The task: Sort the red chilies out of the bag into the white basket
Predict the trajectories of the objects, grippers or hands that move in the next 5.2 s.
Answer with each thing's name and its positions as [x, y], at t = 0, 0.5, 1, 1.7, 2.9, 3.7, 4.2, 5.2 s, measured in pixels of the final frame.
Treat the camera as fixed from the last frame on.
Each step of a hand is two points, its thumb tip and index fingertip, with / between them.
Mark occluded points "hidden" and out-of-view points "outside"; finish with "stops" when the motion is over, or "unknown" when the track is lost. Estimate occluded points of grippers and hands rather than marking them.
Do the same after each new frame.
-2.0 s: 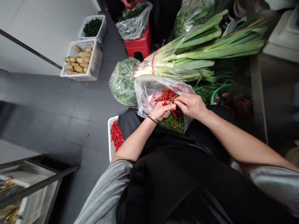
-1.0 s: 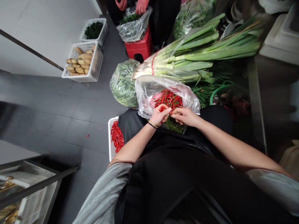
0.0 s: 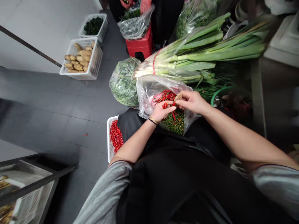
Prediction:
handful of red chilies: [166, 107] [159, 116] [160, 115] [167, 116] [164, 113] [157, 119] [167, 116] [158, 113]
left hand: [178, 108]/[173, 106] [168, 110]/[165, 112] [169, 107]/[164, 110] [177, 117]/[171, 116] [174, 109]/[169, 108] [163, 112]/[160, 114] [177, 113]/[172, 115] [167, 109]/[163, 108]
right hand: [176, 100]/[175, 101] [182, 106]/[185, 106] [181, 109]/[182, 105] [170, 121]/[176, 126] [174, 110]/[176, 108] [172, 116]/[173, 111] [175, 102]/[174, 103] [174, 100]/[173, 100]

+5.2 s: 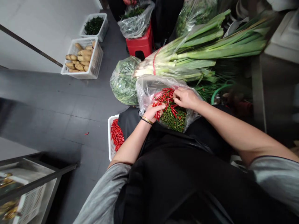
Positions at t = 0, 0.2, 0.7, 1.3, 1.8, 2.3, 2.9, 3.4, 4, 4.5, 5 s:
handful of red chilies: [158, 111] [159, 108] [160, 106] [153, 107] [149, 107] [163, 106] [161, 111] [161, 113] [161, 117] hidden hidden
left hand: [167, 106]/[163, 106] [167, 102]/[162, 105] [170, 104]/[166, 102] [160, 106]/[157, 105] [158, 104]/[154, 104] [174, 105]/[168, 104] [172, 110]/[165, 107] [170, 111]/[164, 110] [172, 118]/[166, 114] unknown
right hand: [174, 98]/[173, 98] [176, 99]/[174, 98] [173, 96]/[172, 99] [162, 102]/[165, 105] [164, 109]/[162, 108] [169, 96]/[173, 99] [185, 93]/[183, 96] [175, 103]/[178, 107] [167, 103]/[173, 111] [171, 107]/[174, 107] [172, 102]/[175, 103]

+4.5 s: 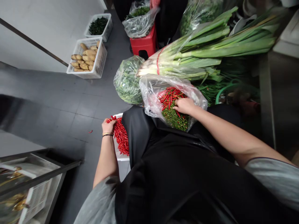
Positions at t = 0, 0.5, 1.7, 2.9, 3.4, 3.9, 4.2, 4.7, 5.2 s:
handful of red chilies: hidden [175, 106] hidden [169, 113] [166, 115] [171, 118] [165, 116] [165, 113] [161, 112]
right hand: [174, 105]/[177, 105] [175, 100]/[178, 101] [180, 107]/[183, 103] [175, 111]/[180, 113] [178, 96]/[180, 97] [176, 120]/[180, 123] [177, 126]/[181, 126] [174, 112]/[175, 112] [172, 103]/[172, 102]

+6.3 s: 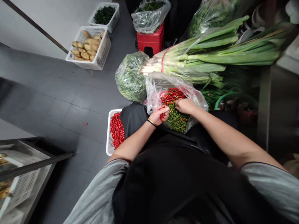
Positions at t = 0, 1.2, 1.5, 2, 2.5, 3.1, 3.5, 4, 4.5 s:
handful of red chilies: [163, 113] [171, 119] [166, 118] [168, 117] [167, 116] [166, 115] [164, 113] [164, 114] [165, 116]
left hand: [170, 108]/[168, 110] [180, 118]/[175, 119] [172, 112]/[173, 115] [178, 117]/[172, 118] [177, 117]/[172, 118] [174, 112]/[170, 112] [174, 112]/[169, 112] [172, 108]/[168, 110] [172, 113]/[170, 114]
right hand: [175, 106]/[176, 106] [175, 109]/[177, 110] [178, 97]/[179, 96] [172, 111]/[175, 115] [170, 96]/[171, 94] [172, 103]/[171, 102] [172, 103]/[172, 103] [172, 116]/[177, 120] [173, 115]/[174, 114]

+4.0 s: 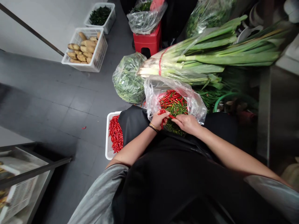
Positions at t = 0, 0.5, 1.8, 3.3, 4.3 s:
handful of red chilies: [164, 118] [164, 120] [166, 122] [165, 120] [168, 123]
left hand: [171, 112]/[167, 113] [171, 117]/[169, 117] [176, 121]/[171, 121] [173, 118]/[169, 117] [176, 122]/[173, 123]
right hand: [172, 120]/[177, 124] [173, 119]/[174, 117] [168, 108]/[169, 103] [162, 107]/[162, 103] [171, 117]/[174, 120]

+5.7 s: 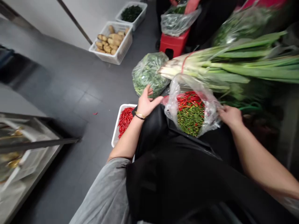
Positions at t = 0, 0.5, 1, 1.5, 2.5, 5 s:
clear plastic bag of chilies: hidden [205, 92] [224, 89] [221, 98] [227, 97] [198, 106]
left hand: [158, 98]/[150, 88] [168, 81]/[170, 82] [182, 74]/[183, 77] [182, 55]/[190, 65] [180, 76]/[183, 78] unknown

